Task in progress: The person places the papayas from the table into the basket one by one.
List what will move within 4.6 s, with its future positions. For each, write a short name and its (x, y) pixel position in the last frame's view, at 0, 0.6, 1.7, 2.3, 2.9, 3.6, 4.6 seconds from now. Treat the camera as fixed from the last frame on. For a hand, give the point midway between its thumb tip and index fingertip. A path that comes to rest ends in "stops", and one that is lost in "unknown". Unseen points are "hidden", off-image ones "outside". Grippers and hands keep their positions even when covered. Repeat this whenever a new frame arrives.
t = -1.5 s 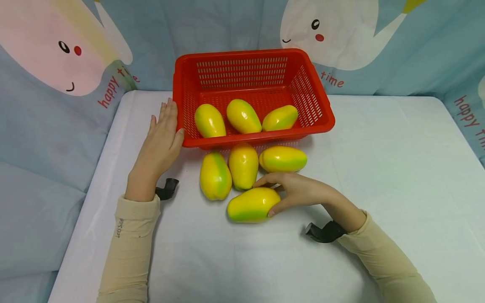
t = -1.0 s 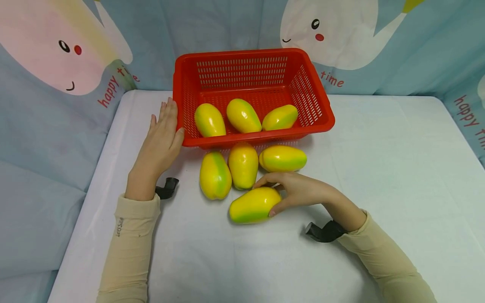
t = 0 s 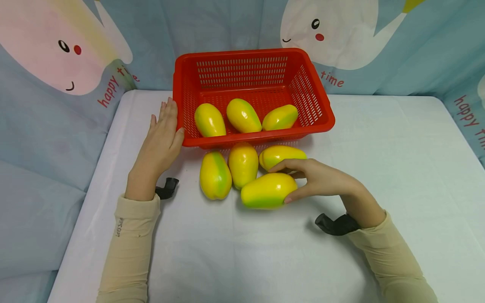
yellow-green papaya: (269, 191) (278, 176) (288, 148) (283, 117) (276, 96) (269, 87) (268, 93)
right hand: (272, 188) (284, 173) (296, 145) (296, 115) (286, 94) (274, 83) (271, 87)

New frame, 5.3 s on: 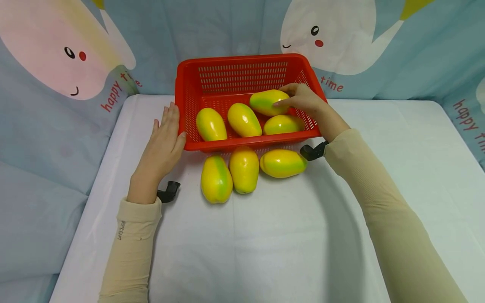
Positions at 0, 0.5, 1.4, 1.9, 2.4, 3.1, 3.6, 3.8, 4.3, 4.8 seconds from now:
yellow-green papaya: (270, 103) (278, 94) stops
right hand: (273, 96) (277, 87) (286, 89) (299, 110) (311, 131) (312, 149) (309, 150) (305, 152) (298, 156) (293, 159)

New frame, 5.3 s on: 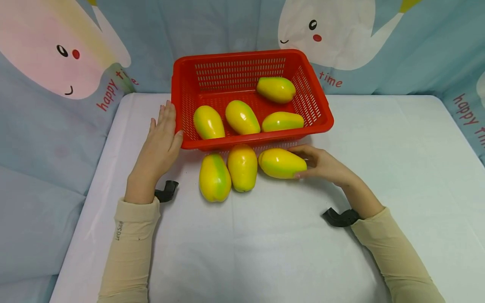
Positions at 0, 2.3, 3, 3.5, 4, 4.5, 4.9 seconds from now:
yellow-green papaya: (283, 163) (285, 166) (288, 164) (289, 164) (292, 156) (291, 138) (286, 120)
right hand: (287, 162) (286, 163) (290, 161) (292, 161) (296, 154) (297, 135) (292, 116)

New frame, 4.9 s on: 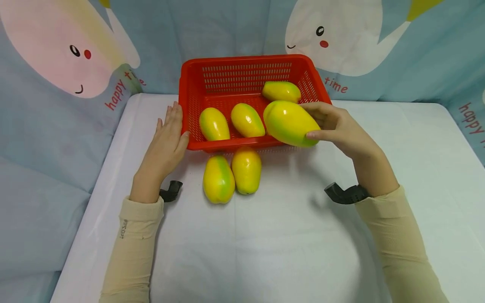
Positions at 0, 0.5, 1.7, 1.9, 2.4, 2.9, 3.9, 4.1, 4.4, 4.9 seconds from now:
yellow-green papaya: (292, 124) (282, 103) (262, 91) (264, 93) (265, 98) (262, 105) stops
right hand: (298, 120) (286, 99) (262, 85) (264, 87) (265, 91) (263, 96) (264, 95) (265, 102) (266, 115) (269, 141)

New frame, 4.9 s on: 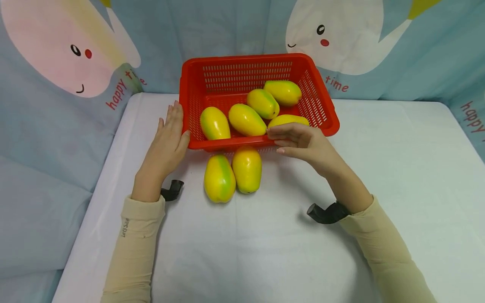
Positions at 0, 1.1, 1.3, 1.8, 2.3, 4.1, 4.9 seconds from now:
yellow-orange papaya: (247, 170) (249, 169) (251, 168) (256, 165) (260, 162) (262, 165) (272, 156)
right hand: (269, 140) (256, 163) (256, 162) (257, 160) (255, 156) (257, 163) (268, 152)

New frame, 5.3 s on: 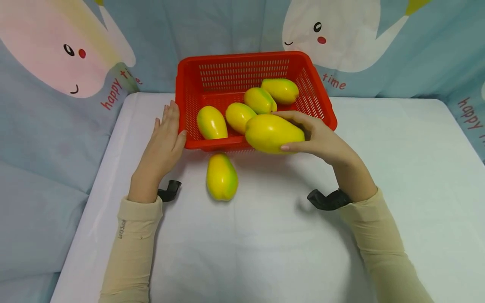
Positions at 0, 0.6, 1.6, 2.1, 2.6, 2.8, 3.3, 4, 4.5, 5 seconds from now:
yellow-orange papaya: (274, 135) (284, 107) (295, 93) (290, 99) stops
right hand: (272, 129) (282, 100) (293, 85) (289, 90) (295, 85) (300, 83) (301, 83) (245, 136) (227, 163) (224, 169)

